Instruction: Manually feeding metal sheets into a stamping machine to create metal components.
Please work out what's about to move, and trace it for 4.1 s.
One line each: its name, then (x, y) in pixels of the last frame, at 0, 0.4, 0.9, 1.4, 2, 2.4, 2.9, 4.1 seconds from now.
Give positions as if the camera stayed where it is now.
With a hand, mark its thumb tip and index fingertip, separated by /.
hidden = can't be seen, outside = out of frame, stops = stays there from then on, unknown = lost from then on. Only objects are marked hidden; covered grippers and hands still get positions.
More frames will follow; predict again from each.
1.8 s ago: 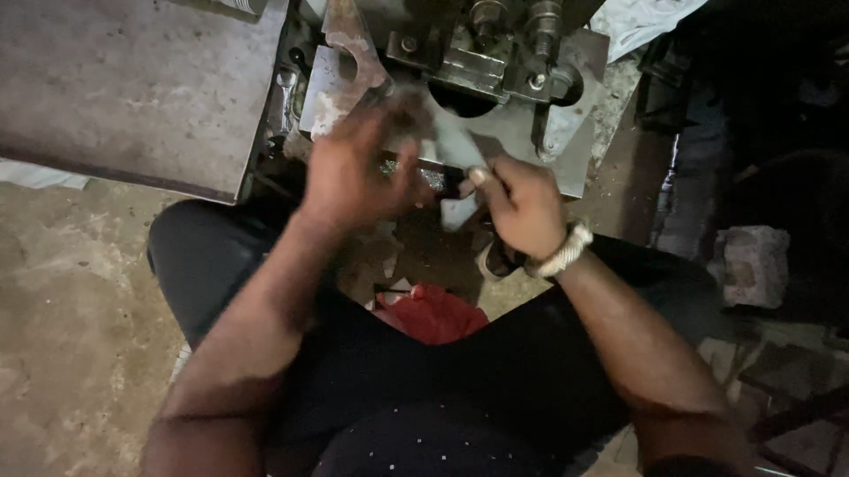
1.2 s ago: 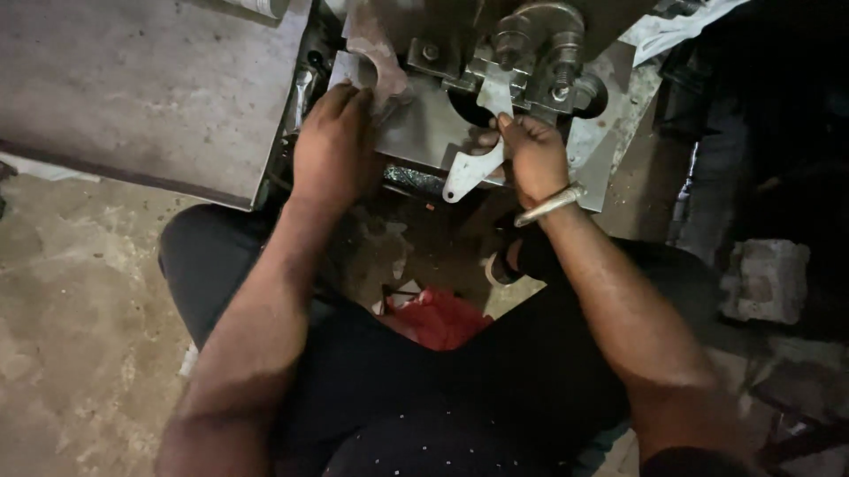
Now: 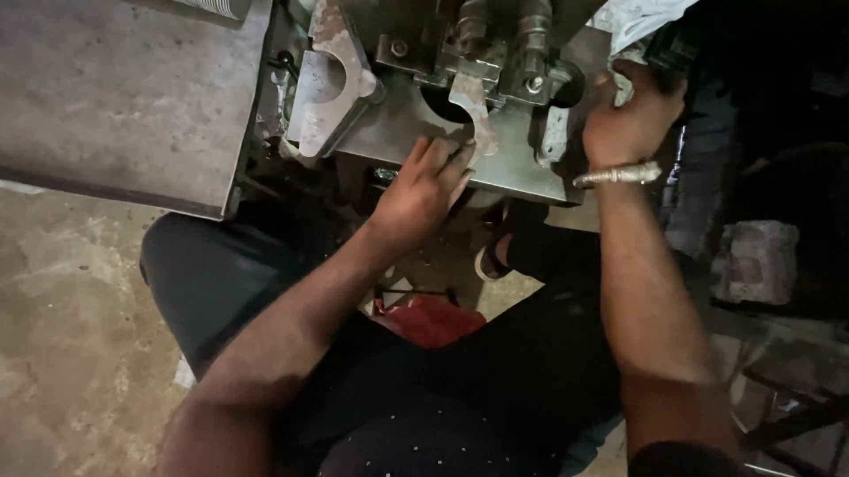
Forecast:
notched flat metal plate: (475, 122) (476, 109) (480, 155) (474, 142) (496, 152) (588, 105) stops
notched flat metal plate: (348, 80) (348, 80) (348, 80) (348, 80) (473, 124) (485, 119) (481, 124) (470, 142)
left hand: (457, 188)/(473, 163) (471, 171)/(482, 134) (379, 124)/(366, 82) (351, 125)/(354, 82) (448, 177)/(458, 144) (471, 177)/(480, 142) (471, 177)/(480, 143) (355, 125)/(356, 93)
right hand: (602, 79)/(618, 66) (502, 168)/(486, 120) (492, 137)/(478, 154) (491, 116)/(478, 131) (508, 147)/(504, 151) (611, 91)/(614, 89) (528, 147)/(524, 117) (494, 116)/(480, 127)

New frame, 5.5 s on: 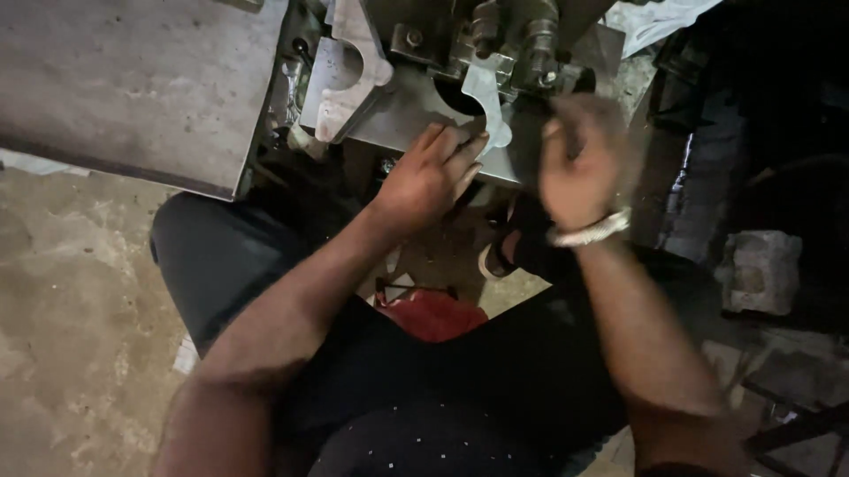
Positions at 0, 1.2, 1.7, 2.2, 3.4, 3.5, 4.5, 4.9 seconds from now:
notched flat metal plate: (490, 111) (475, 128) (488, 152) (597, 112) (587, 85) (587, 85) (587, 85) hidden
notched flat metal plate: (365, 69) (365, 69) (465, 114) (499, 115) (477, 133) (477, 131) (551, 124) (595, 94)
notched flat metal plate: hidden hidden (366, 62) (366, 62) (366, 62) (366, 62) (480, 106) (493, 106)
left hand: (476, 171)/(487, 135) (360, 112)/(359, 68) (444, 171)/(455, 130) (482, 177)/(491, 137) (367, 110)/(349, 78) (364, 123)/(357, 85) (462, 167)/(477, 130) (478, 169)/(485, 130)
right hand: (560, 127)/(559, 104) (498, 103)/(486, 113) (503, 130)/(499, 132) (625, 81)/(631, 75) (494, 111)/(482, 122) (494, 105)/(480, 118) (569, 130)/(573, 123) (623, 74)/(640, 65)

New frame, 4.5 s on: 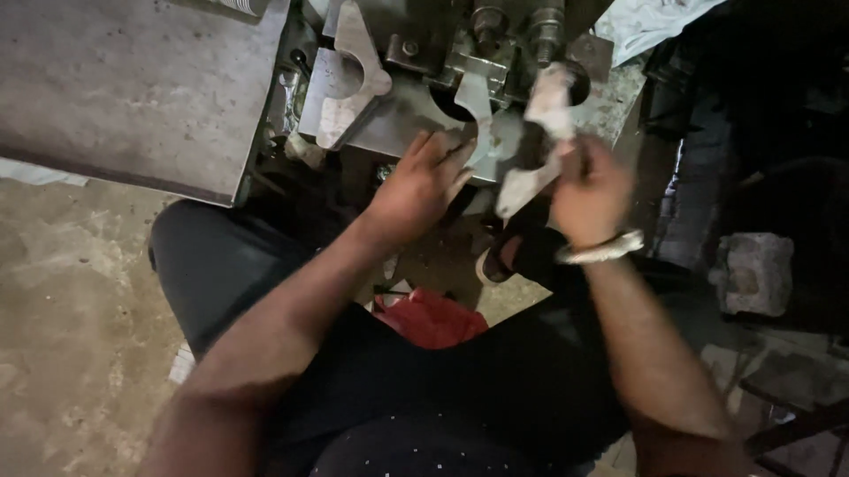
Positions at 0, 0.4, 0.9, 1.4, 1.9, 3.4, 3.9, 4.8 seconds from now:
notched flat metal plate: (547, 139) (588, 110) (586, 115) (586, 115) (586, 115) hidden hidden hidden
notched flat metal plate: (478, 122) (491, 122) (490, 122) (472, 163) (469, 146) (585, 105) stops
notched flat metal plate: (363, 77) (363, 77) (363, 77) (363, 77) (363, 77) (483, 129) (455, 179) (472, 142)
notched flat metal plate: hidden hidden hidden hidden hidden (367, 85) (367, 85) (416, 101)
left hand: (460, 180)/(474, 144) (475, 182)/(482, 144) (475, 190)/(479, 155) (384, 118)/(375, 82) (358, 134)/(356, 98) (468, 182)/(478, 145) (422, 164)/(427, 121) (410, 155)/(418, 122)
right hand: (563, 144)/(567, 138) (614, 91)/(631, 82) (489, 182)/(489, 136) (485, 161)/(477, 170) (489, 123)/(474, 136) (539, 147)/(537, 125) (476, 197)/(468, 178) (490, 125)/(478, 134)

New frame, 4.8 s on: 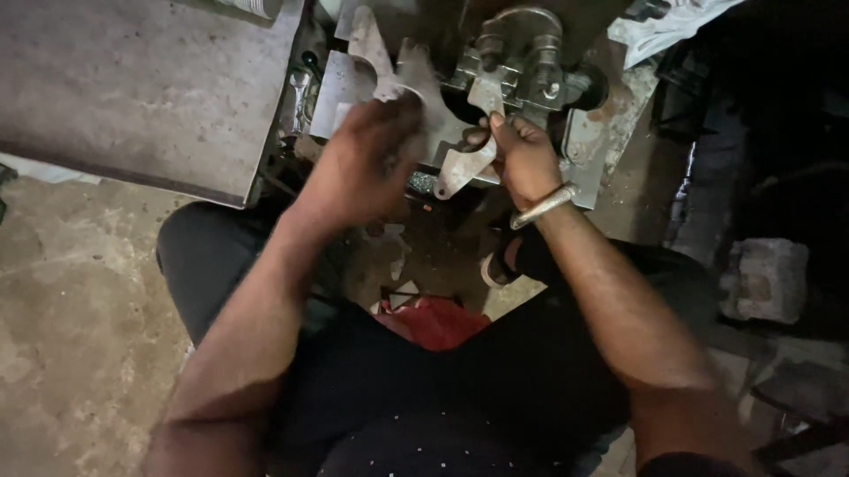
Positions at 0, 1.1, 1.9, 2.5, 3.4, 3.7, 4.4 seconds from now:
notched flat metal plate: (480, 138) (579, 106) (579, 106) (579, 106) hidden hidden hidden
notched flat metal plate: (422, 95) (484, 114) (466, 154) (477, 128) (605, 103) (595, 108) (589, 101)
notched flat metal plate: (375, 60) (375, 60) (375, 60) (375, 60) (485, 103) (498, 117) (453, 181)
left hand: (415, 151)/(423, 117) (474, 177)/(480, 139) (384, 120)/(376, 88) (367, 118)/(369, 94) (473, 170)/(486, 136) (480, 177)/(492, 142) (445, 178)/(439, 149)
right hand: (496, 119)/(483, 129) (599, 100)/(609, 87) (476, 155)/(474, 163) (496, 110)/(483, 124) (632, 98)/(625, 101) (623, 74)/(636, 67) (483, 192)/(468, 170)

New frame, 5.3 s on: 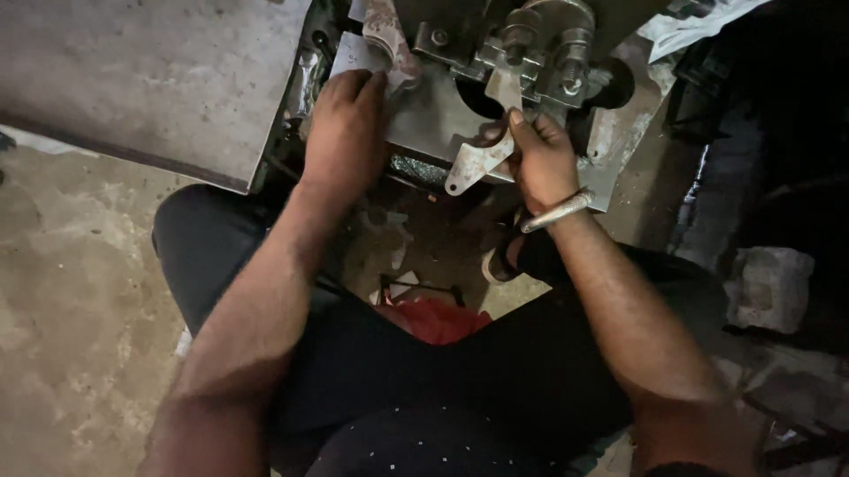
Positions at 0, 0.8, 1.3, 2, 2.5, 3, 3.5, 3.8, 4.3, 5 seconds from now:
notched flat metal plate: (495, 135) (634, 100) (637, 96) (637, 96) (637, 96) hidden hidden hidden hidden hidden
notched flat metal plate: (394, 50) (520, 105) (513, 112) (502, 138) (498, 131) (557, 132) (629, 111) stops
notched flat metal plate: hidden (401, 57) (401, 57) (401, 57) (401, 57) (499, 105) (510, 114) (509, 113) (479, 164) (494, 134)
left hand: (374, 114)/(380, 69) (496, 166)/(511, 127) (492, 172)/(506, 132) (385, 112)/(359, 60) (386, 107)/(388, 73) (478, 163)/(490, 122) (491, 174)/(503, 130) (488, 174)/(499, 132) (483, 187)/(485, 140) (377, 121)/(378, 80)
right hand: (515, 114)/(502, 122) (664, 74)/(666, 71) (550, 150)/(553, 119) (518, 117)/(499, 126) (514, 111)/(499, 118) (575, 135)/(570, 134) (653, 77)/(661, 71) (637, 112)/(651, 101) (502, 181)/(496, 163) (514, 112)/(498, 122)

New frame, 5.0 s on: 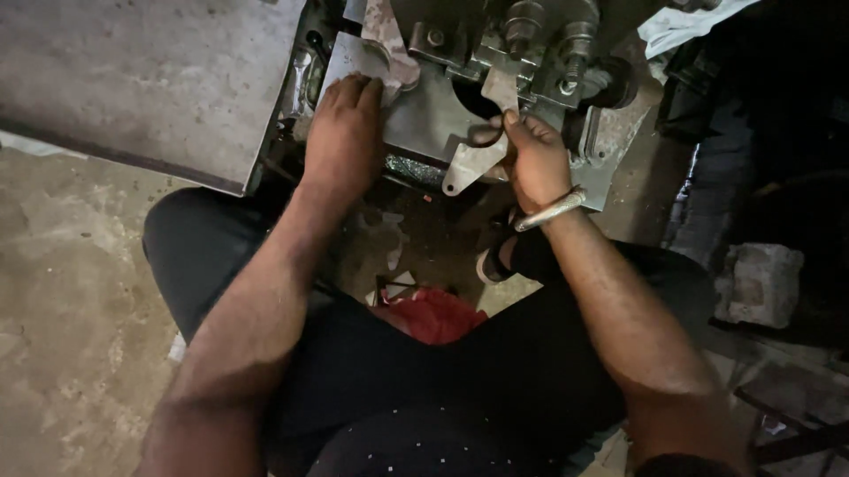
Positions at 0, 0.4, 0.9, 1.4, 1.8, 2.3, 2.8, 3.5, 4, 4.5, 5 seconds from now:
notched flat metal plate: (492, 135) (508, 132) (630, 104) (627, 103) (625, 102) (625, 102) (625, 102) hidden hidden hidden hidden
notched flat metal plate: (393, 53) (491, 127) (505, 109) (509, 108) (499, 103) (496, 130) (485, 126) (621, 121) (622, 95) stops
notched flat metal plate: hidden (393, 67) (393, 67) (393, 67) (393, 67) (393, 67) (389, 53) (510, 112) (508, 112) (476, 132) (480, 144)
left hand: (375, 123)/(376, 82) (451, 174)/(469, 141) (478, 171)/(495, 134) (486, 171)/(497, 132) (484, 174)/(493, 134) (383, 106)/(369, 70) (374, 105)/(386, 67) (480, 164)/(495, 131) (483, 170)/(494, 128) (480, 166)/(480, 122) (380, 117)/(375, 84)
right hand: (512, 114)/(496, 123) (520, 123)/(518, 134) (665, 96)/(663, 95) (592, 120)/(602, 105) (506, 164)/(496, 132) (510, 107)/(497, 118) (507, 107)/(494, 121) (646, 110)/(642, 109) (654, 88)/(667, 71) (497, 160)/(487, 129) (496, 126)/(484, 137)

